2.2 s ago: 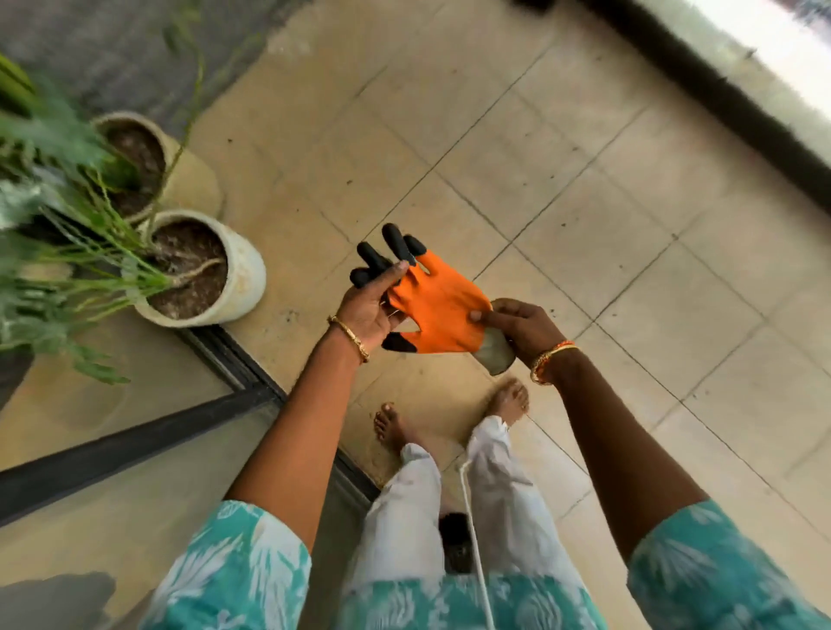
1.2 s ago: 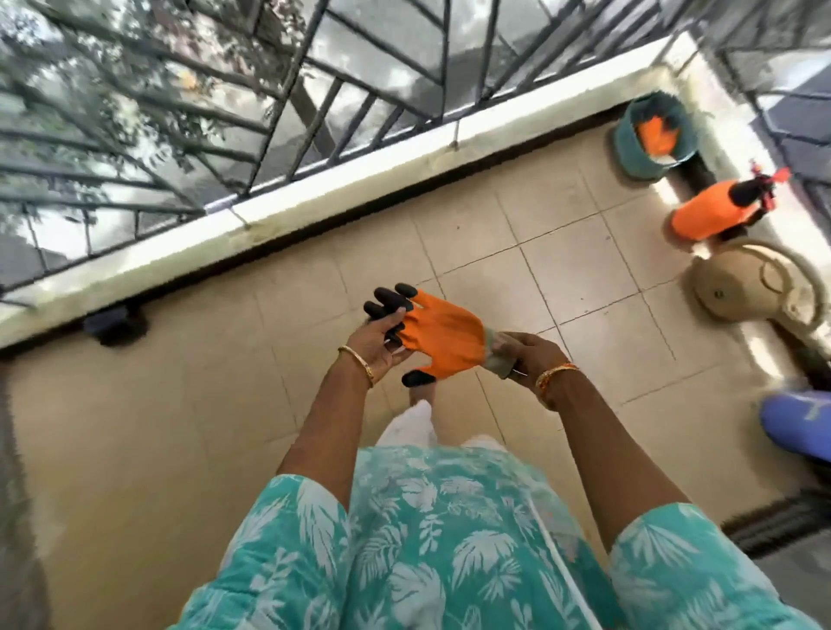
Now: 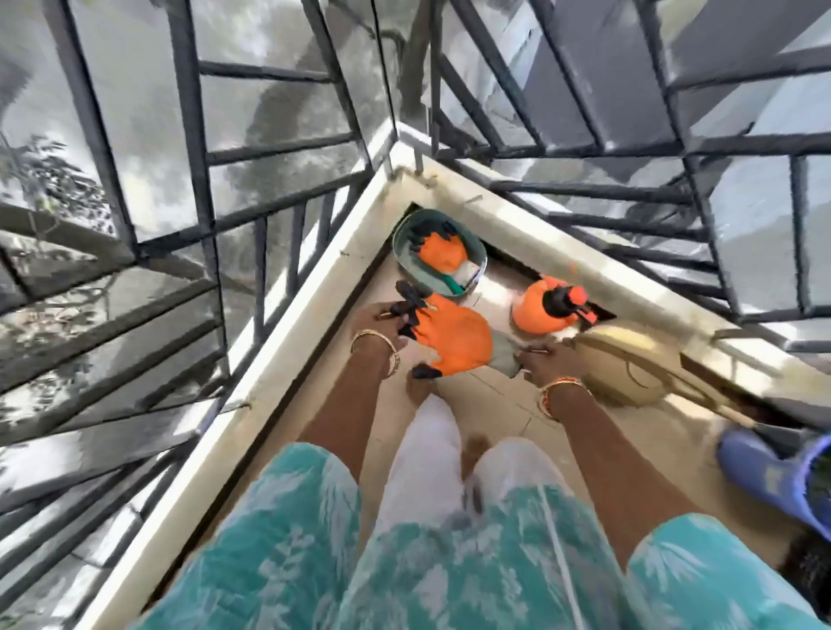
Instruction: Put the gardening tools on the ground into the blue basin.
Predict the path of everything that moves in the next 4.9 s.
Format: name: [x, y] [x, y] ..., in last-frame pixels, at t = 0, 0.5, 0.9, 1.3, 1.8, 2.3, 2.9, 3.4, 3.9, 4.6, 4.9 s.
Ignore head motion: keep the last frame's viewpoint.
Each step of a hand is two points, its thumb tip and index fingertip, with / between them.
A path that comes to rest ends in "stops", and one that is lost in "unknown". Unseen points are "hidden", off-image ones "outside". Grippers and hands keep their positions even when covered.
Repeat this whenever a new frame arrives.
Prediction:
orange gardening glove with black fingertips: [453, 335] [441, 247] [436, 240] [437, 243] stops
left hand: [407, 319]/[404, 307] [413, 245]/[409, 237] [401, 232]/[401, 223] [421, 264]/[421, 238] [406, 288]/[401, 266] [342, 367]/[308, 338] [391, 573]/[326, 627] outside outside outside outside
right hand: [512, 358]/[512, 347] [479, 268]/[479, 268] [475, 259]/[482, 252] [450, 283]/[444, 256] [456, 268]/[453, 248] [376, 318]/[371, 304] [327, 508]/[294, 495] outside outside outside outside

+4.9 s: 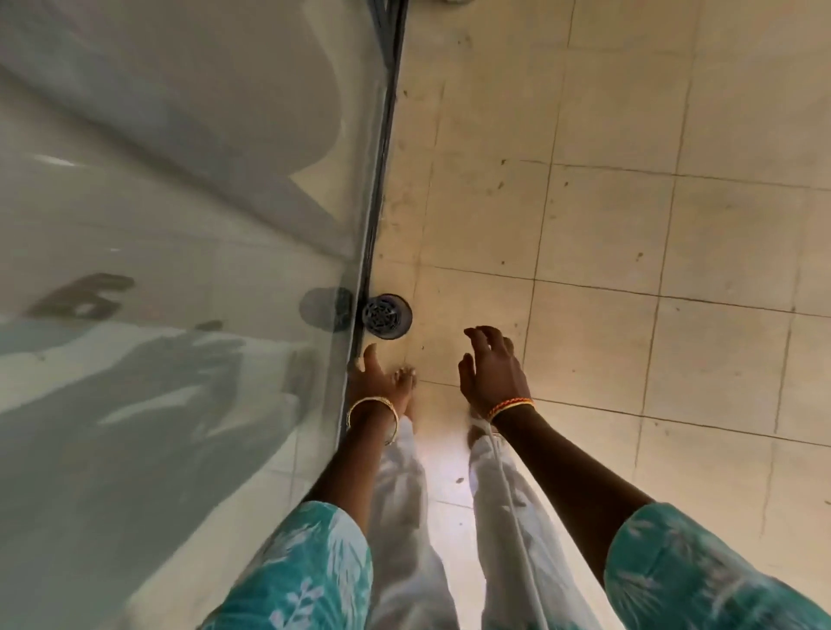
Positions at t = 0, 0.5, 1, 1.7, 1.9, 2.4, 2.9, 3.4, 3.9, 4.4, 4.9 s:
small black plastic pot: [387, 316] [388, 315] [405, 313] [603, 381] [668, 453] outside outside outside outside outside outside
left hand: [406, 374]/[374, 345] [380, 307]/[367, 299] [388, 301]/[390, 311] [596, 353]/[586, 359] [675, 450]/[675, 445] outside outside outside outside outside outside
right hand: [468, 361]/[468, 332] [407, 304]/[408, 308] [426, 305]/[427, 309] [655, 418]/[650, 411] [701, 515]/[720, 511] outside outside outside outside outside outside

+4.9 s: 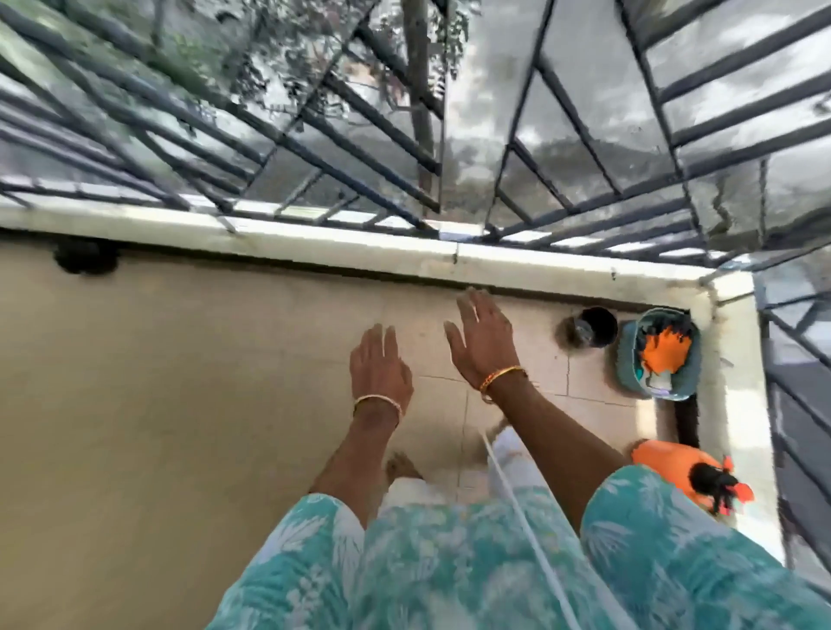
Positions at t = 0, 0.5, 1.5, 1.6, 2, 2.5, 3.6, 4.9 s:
small black plastic pot: [86, 256] [86, 256] [86, 256] [86, 256] [86, 256] [81, 265] [19, 266] [122, 385]
left hand: [390, 365]/[377, 328] [41, 484]/outside outside outside outside outside/[2, 285] outside [15, 352]/outside
right hand: [442, 330]/[451, 306] [56, 410]/[86, 359] outside outside outside [6, 253]/[28, 247] outside [9, 417]/outside

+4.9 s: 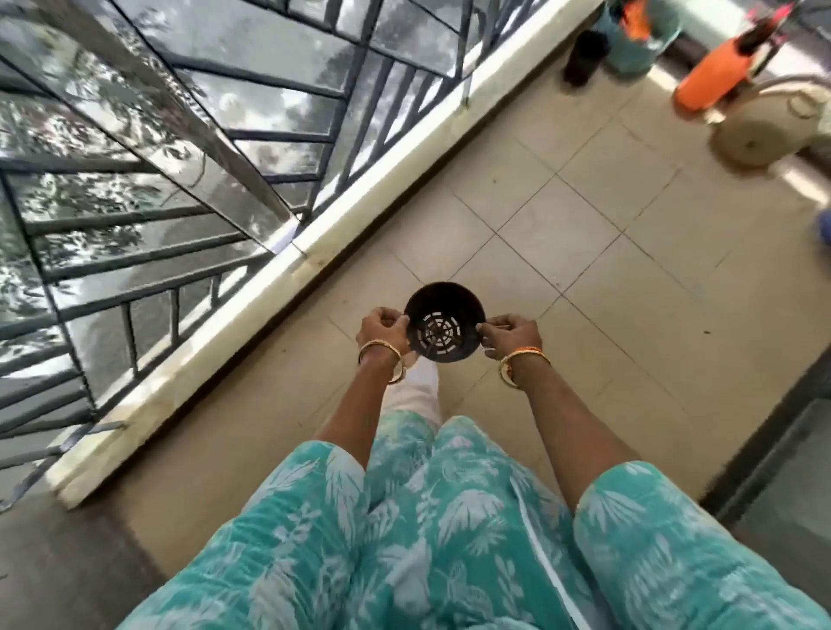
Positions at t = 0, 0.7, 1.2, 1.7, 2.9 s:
small black plastic pot: [444, 322] [551, 142] [613, 44] [570, 87] [560, 85]
left hand: [405, 321]/[401, 323] [535, 115]/[532, 112] [610, 6]/[611, 0] [567, 59]/[563, 66] [578, 65]/[568, 69]
right hand: [476, 329]/[487, 327] [598, 112]/[611, 110] [660, 10]/outside [611, 56]/[608, 56] [596, 66]/[593, 66]

